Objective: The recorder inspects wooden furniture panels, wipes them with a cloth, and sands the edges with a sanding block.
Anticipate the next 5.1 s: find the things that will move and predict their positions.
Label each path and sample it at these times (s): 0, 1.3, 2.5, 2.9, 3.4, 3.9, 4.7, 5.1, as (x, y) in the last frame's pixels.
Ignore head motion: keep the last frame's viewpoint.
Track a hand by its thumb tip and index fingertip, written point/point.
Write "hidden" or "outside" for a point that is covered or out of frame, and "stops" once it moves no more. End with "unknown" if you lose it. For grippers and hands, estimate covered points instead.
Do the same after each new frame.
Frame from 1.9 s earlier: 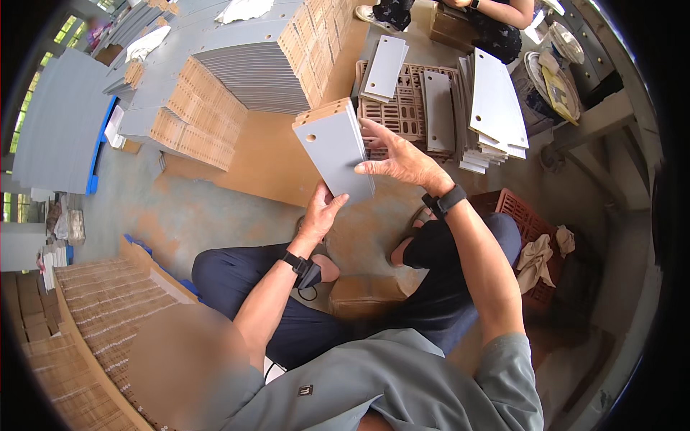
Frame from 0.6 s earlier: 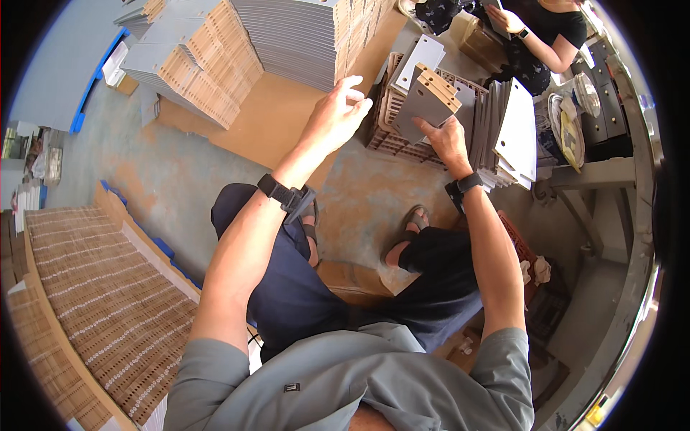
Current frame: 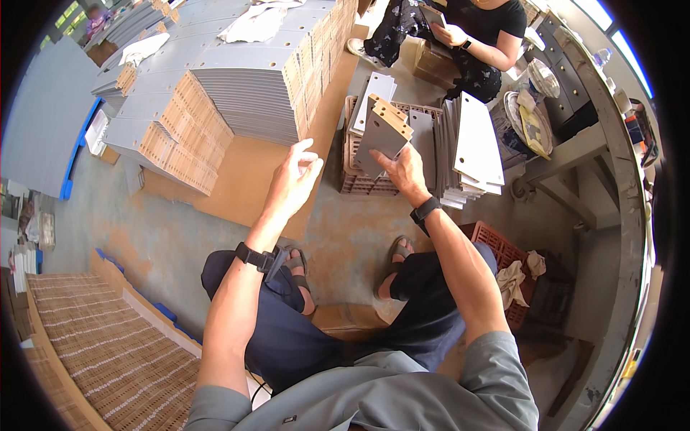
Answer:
small bunch of grey wooden panels: (384, 137) (347, 148) (357, 140) (351, 136) (355, 197) (343, 197) (306, 192) (308, 194)
left hand: (320, 163)/(309, 142) (287, 178)/(287, 169) (353, 147)/(339, 130) (349, 147)/(337, 131) (331, 214)/(341, 190) (344, 210)/(339, 210) (316, 195)/(313, 203) (316, 199)/(313, 204)
right hand: (374, 156)/(382, 140) (364, 148)/(347, 144) (336, 198)/(329, 194) (331, 207)/(322, 207) (374, 186)/(343, 193) (334, 221)/(346, 200) (366, 211)/(349, 210) (379, 213)/(362, 209)

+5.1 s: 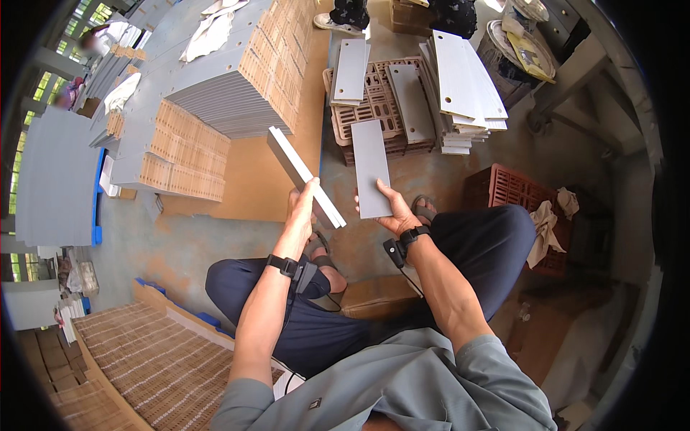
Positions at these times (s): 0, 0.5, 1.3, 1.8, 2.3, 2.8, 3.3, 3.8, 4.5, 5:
small bunch of grey wooden panels: (305, 177) (316, 172) (311, 180) (336, 184) (320, 160) (342, 171) (354, 171) (394, 134) (387, 103) (394, 94)
grey wooden panel: (371, 168) (402, 94) (401, 94) (412, 98) stops
left hand: (313, 180)/(314, 186) (324, 176)/(324, 180) (305, 178)/(331, 178) (348, 200)/(321, 182) (341, 183)/(300, 157) (354, 192)/(322, 169) (378, 205)/(340, 173) (408, 159)/(387, 135) (399, 122)/(375, 117) (416, 112)/(386, 104)
right hand: (379, 178)/(363, 178) (395, 131)/(424, 114) (394, 125)/(419, 108) (340, 182)/(331, 186) (361, 166)/(353, 169) (366, 159)/(352, 164) (368, 156)/(352, 165) (397, 130)/(390, 131) (398, 172)/(402, 152) (398, 188)/(405, 172)

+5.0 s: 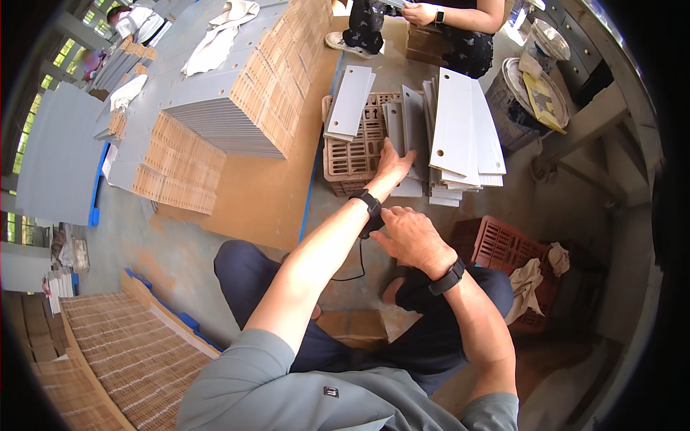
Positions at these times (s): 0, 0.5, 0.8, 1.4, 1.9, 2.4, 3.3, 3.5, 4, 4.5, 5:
thick bunch of grey wooden panels: hidden hidden hidden hidden (208, 99) (213, 101) (249, 183) (237, 193) (275, 196) (280, 188) (276, 174)
left hand: (414, 153)/(386, 139) (405, 158)/(395, 138) (398, 161)/(393, 148) (248, 171)/(252, 169) (209, 116)/(230, 136) (217, 96)/(235, 106) (254, 225)/(249, 190) (231, 204)/(223, 166) (278, 214)/(251, 170) (285, 208)/(257, 166) (282, 197)/(250, 156)
right hand: (377, 237)/(388, 219) (378, 236)/(391, 220) (376, 235)/(379, 213) (293, 185)/(298, 166) (266, 112)/(273, 96) (253, 128)/(262, 106) (237, 193)/(252, 154) (244, 222)/(249, 161) (286, 220)/(284, 174) (290, 212)/(285, 164) (286, 202)/(281, 160)

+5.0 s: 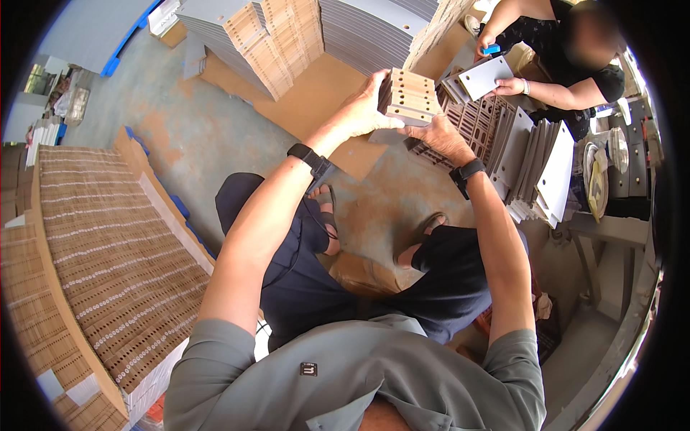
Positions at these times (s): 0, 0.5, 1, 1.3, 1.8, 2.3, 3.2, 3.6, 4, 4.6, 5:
thick bunch of grey wooden panels: (408, 105) (395, 116) (366, 146) (341, 142) (348, 132) (347, 107) (332, 131) (347, 122) (355, 124) (359, 133) (359, 133)
grey wooden panel: hidden hidden hidden hidden hidden hidden hidden hidden hidden (372, 128) (418, 147)
left hand: (401, 128)/(386, 71) (397, 133)/(377, 83) (338, 138)/(332, 123) (316, 190)/(274, 144) (351, 136)/(314, 97) (357, 114)/(315, 71) (323, 169)/(305, 175) (343, 166)/(329, 155) (350, 179)/(349, 161) (347, 131)/(343, 112) (387, 128)/(386, 108)
right hand: (399, 135)/(411, 93) (394, 140)/(405, 95) (407, 110)/(381, 110) (397, 127)/(368, 114) (381, 141)/(351, 121) (379, 119)/(338, 102) (325, 140)/(349, 133) (355, 145)/(369, 132) (353, 163)/(386, 145) (364, 166)/(393, 143) (436, 186)/(409, 166)

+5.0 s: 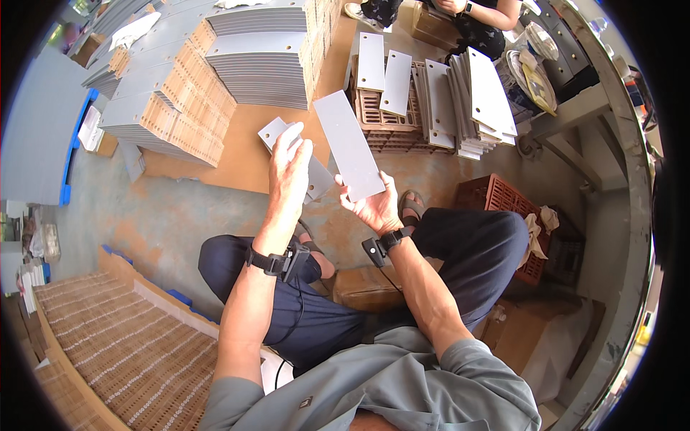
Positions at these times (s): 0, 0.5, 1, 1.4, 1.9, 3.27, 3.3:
grey wooden panel: (348, 145) (370, 156) (379, 155) (410, 134) (422, 105) hidden hidden
left hand: (307, 144)/(300, 128) (316, 149)/(309, 130) (321, 154)/(310, 139) (405, 142)/(400, 143) (428, 122)/(419, 110) (285, 185)/(278, 182) (286, 185)/(279, 182)
right hand: (382, 171)/(350, 166) (396, 177)/(370, 168) (403, 179)/(375, 170) (435, 167)/(409, 152) (448, 158)/(425, 150) (368, 165)/(341, 166) (369, 167)/(343, 168)

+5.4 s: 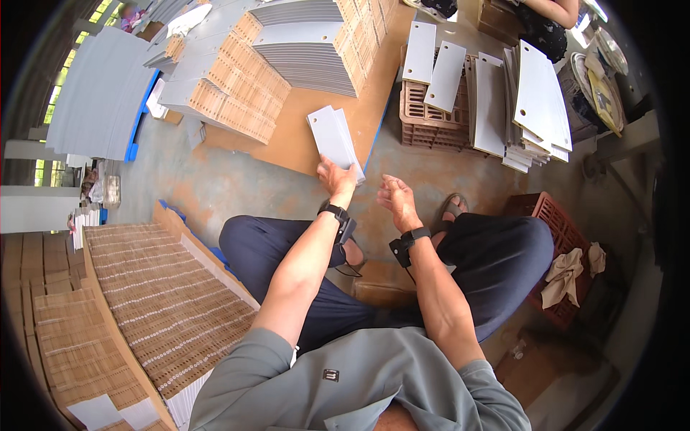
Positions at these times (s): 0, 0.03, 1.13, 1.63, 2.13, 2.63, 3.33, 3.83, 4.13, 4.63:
grey wooden panel: hidden hidden (405, 153) (462, 110) (487, 106) (487, 106) hidden hidden hidden hidden
grey wooden panel: hidden hidden hidden hidden hidden (346, 138) (391, 155) (439, 119) (477, 103) (468, 97)
left hand: (356, 167)/(317, 157) (355, 167)/(317, 157) (402, 189)/(402, 183) (462, 148)/(462, 134) (367, 162)/(327, 156) (368, 166)/(347, 159) (383, 206)/(384, 203) (436, 176)/(436, 168) (475, 141)/(467, 135) (461, 124)/(442, 98)
right hand: (386, 178)/(382, 180) (385, 177)/(381, 179) (396, 179)/(419, 145) (447, 152)/(461, 115) (433, 156)/(438, 127) (393, 163)/(403, 141) (386, 179)/(409, 143) (423, 148)/(461, 114) (471, 138)/(502, 107) (449, 133)/(469, 103)

